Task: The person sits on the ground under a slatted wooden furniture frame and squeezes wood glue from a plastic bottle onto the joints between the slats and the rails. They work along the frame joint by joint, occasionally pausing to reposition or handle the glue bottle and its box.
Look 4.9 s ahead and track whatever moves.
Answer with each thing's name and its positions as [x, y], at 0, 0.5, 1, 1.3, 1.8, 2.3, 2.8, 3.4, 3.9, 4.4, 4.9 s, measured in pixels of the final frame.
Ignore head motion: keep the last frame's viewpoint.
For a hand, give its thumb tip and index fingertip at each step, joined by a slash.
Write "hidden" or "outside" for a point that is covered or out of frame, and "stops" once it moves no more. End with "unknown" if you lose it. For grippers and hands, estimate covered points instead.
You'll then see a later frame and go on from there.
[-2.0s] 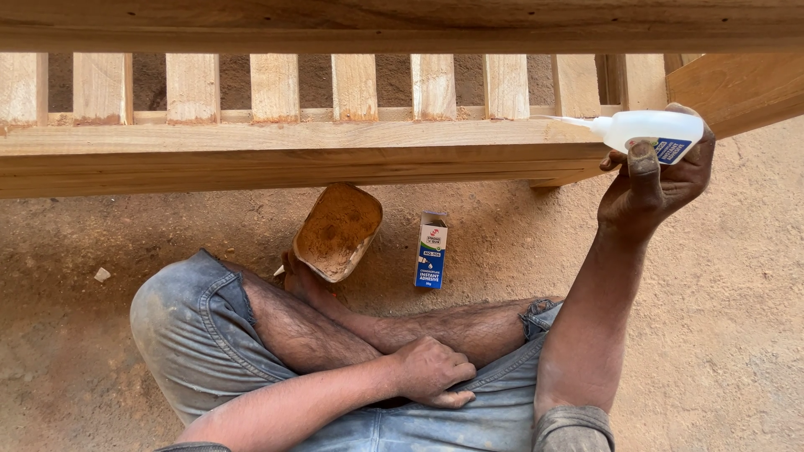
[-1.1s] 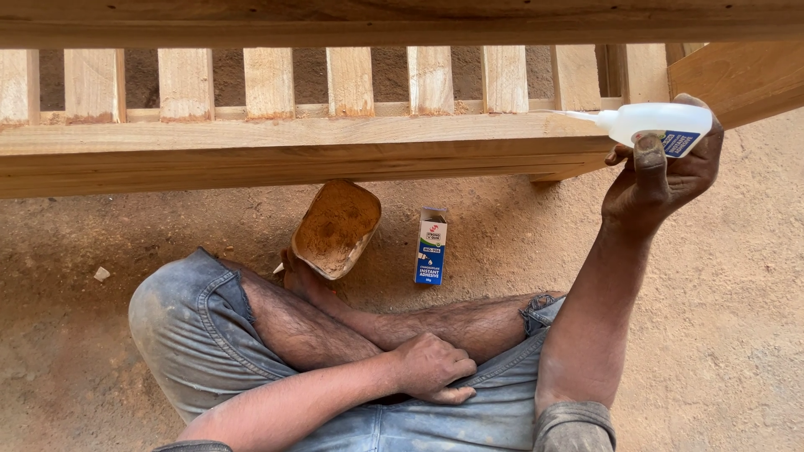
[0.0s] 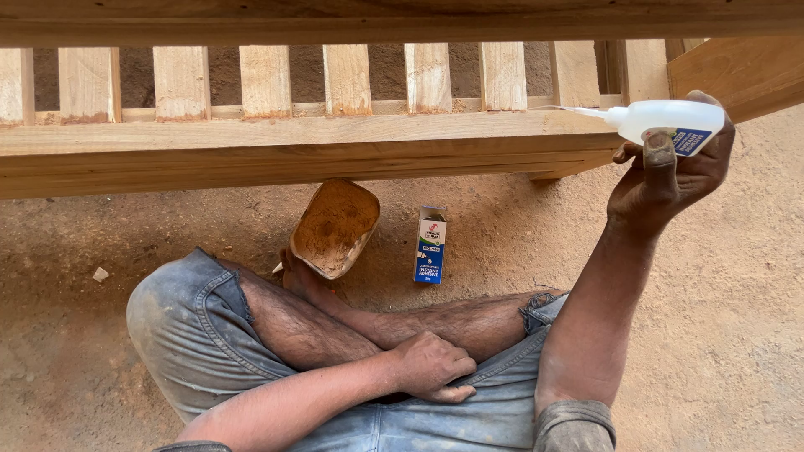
white plastic glue bottle: [670, 124] [675, 125] [677, 126] [679, 127] [674, 127] [676, 127] [671, 127] [664, 125] [655, 124] [655, 125] [643, 123]
right hand: [656, 134]/[687, 106] [660, 135]/[689, 107] [663, 135]/[694, 108] [664, 136]/[700, 106] [662, 138]/[701, 105] [662, 140]/[699, 106] [656, 140]/[691, 107] [649, 139]/[686, 107] [642, 133]/[676, 106] [638, 139]/[676, 105] [629, 137]/[666, 105]

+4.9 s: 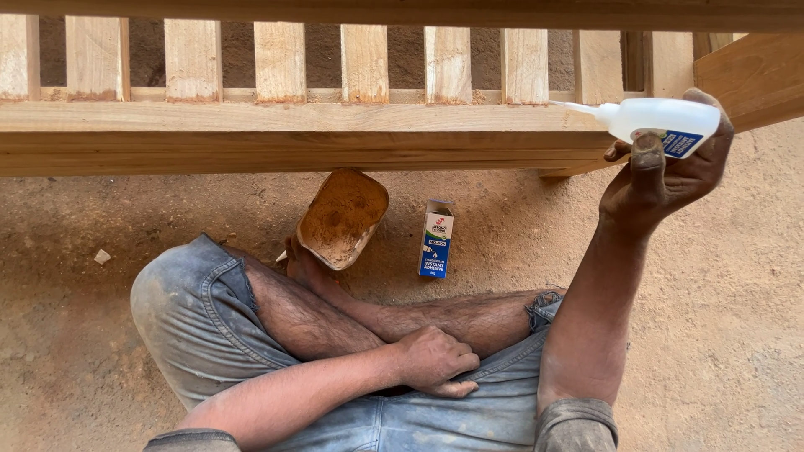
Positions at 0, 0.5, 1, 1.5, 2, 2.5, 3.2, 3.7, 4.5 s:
white plastic glue bottle: [662, 123] [667, 123] [664, 123] [519, 194] [288, 265] [302, 260] [310, 263] [315, 265] [316, 267]
left hand: [474, 389]/[461, 367] [473, 389]/[460, 367] [474, 389]/[460, 368] [468, 300]/[458, 269] [312, 268]/[294, 258] [323, 263]/[304, 256] [334, 270]/[320, 261] [337, 275]/[325, 261] [338, 274]/[327, 267]
right hand: [647, 136]/[687, 105] [650, 138]/[691, 105] [649, 138]/[690, 106] [518, 196]/[529, 178] [376, 224]/[381, 209] [365, 195]/[369, 191] [574, 94]/[564, 94] [510, 138]/[563, 69] [491, 150]/[540, 57]

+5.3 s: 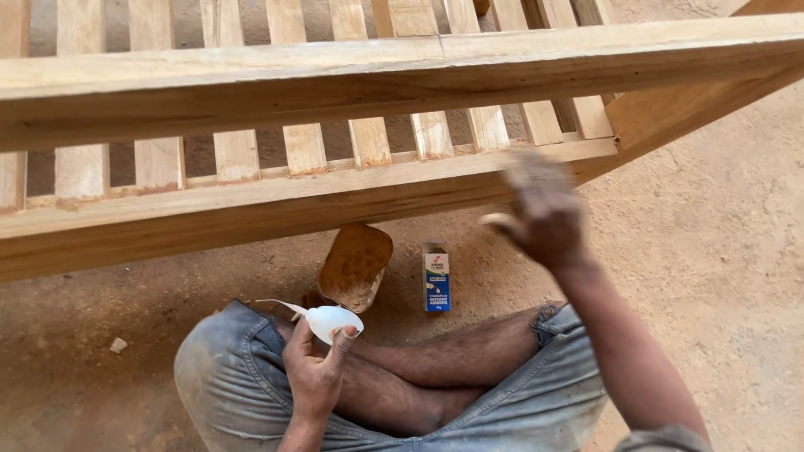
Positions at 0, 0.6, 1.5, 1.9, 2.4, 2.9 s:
white plastic glue bottle: [332, 324] [336, 325] [350, 327] [354, 324] [414, 303] [621, 174]
left hand: [353, 328]/[342, 322] [355, 330]/[345, 325] [370, 333]/[356, 325] [374, 330]/[358, 322] [433, 317]/[415, 297] [500, 369]/[493, 361]
right hand: [485, 216]/[509, 160] [442, 216]/[474, 147] [469, 302]/[466, 251] [433, 250]/[443, 175] [439, 321]/[425, 272] [649, 176]/[631, 162]

